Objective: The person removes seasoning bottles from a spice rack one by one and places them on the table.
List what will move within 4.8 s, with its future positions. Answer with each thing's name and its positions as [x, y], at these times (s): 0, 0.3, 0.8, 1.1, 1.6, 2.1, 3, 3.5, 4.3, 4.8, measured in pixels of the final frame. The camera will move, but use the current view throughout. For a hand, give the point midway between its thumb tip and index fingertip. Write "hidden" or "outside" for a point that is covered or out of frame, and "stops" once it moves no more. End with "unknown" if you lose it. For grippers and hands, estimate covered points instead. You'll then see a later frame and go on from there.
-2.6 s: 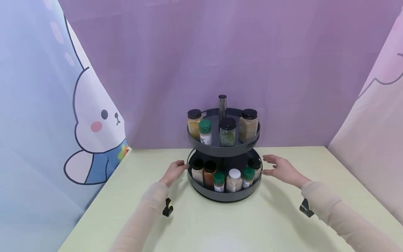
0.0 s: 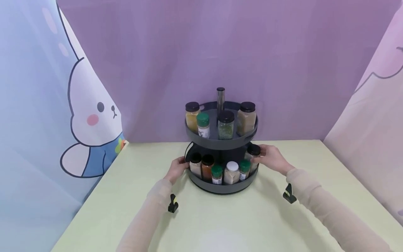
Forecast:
black-lidded jar of gray seasoning: [251, 157] [253, 154] [261, 150] [270, 150] [281, 152] [286, 154] [287, 157] [288, 159] stops
right hand: [252, 154] [253, 150] [262, 146] [270, 146] [280, 148] [285, 152] [287, 153] [288, 154] stops

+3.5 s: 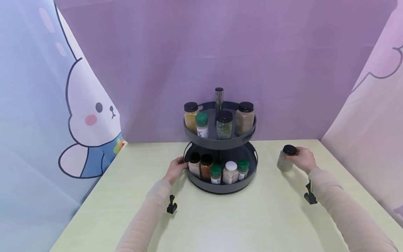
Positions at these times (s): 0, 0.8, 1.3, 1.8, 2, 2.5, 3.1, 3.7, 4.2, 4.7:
right hand: [287, 154] [288, 156] [289, 156] [290, 153] [292, 150] [285, 139] [258, 150] [242, 164] [239, 167] [239, 169]

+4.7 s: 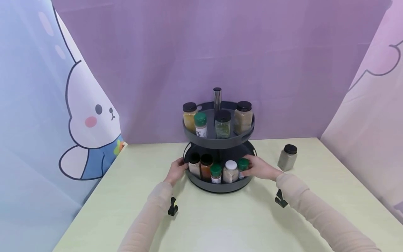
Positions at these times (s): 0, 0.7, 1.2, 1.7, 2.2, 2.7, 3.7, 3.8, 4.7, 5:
small green-capped seasoning bottle: [242, 169] [243, 167] [245, 165] [247, 163] [250, 160] [254, 157] [267, 154] [268, 153] [281, 155] [286, 155]
right hand: [239, 168] [240, 166] [242, 162] [244, 160] [247, 157] [250, 155] [264, 151] [265, 151] [279, 152] [284, 153]

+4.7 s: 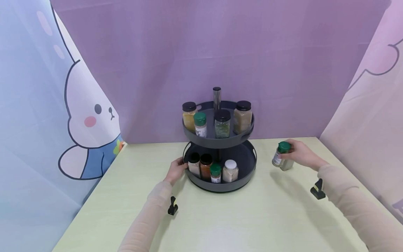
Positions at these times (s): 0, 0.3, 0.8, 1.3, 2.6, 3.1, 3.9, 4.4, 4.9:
small green-capped seasoning bottle: [281, 154] [286, 154] [289, 156] [293, 158] [296, 165] [296, 167] stops
right hand: [278, 151] [283, 152] [287, 153] [290, 156] [294, 164] [294, 165] stops

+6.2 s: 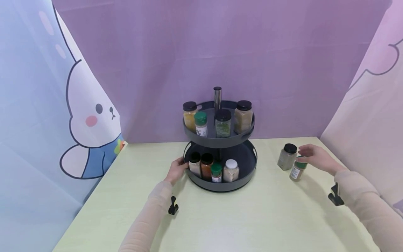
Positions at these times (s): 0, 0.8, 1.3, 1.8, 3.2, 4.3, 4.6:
right hand: [297, 153] [288, 149] [279, 152] [271, 154] [245, 166] [230, 173] [229, 173]

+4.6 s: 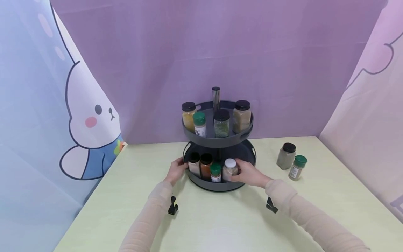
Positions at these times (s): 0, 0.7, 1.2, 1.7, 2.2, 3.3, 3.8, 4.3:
white-lidded jar of pale seasoning: [230, 170] [230, 170] [231, 169] [233, 167] [238, 160] [264, 152] [270, 152] [270, 155]
right hand: [228, 173] [227, 173] [228, 172] [231, 168] [237, 160] [262, 150] [269, 150] [270, 152]

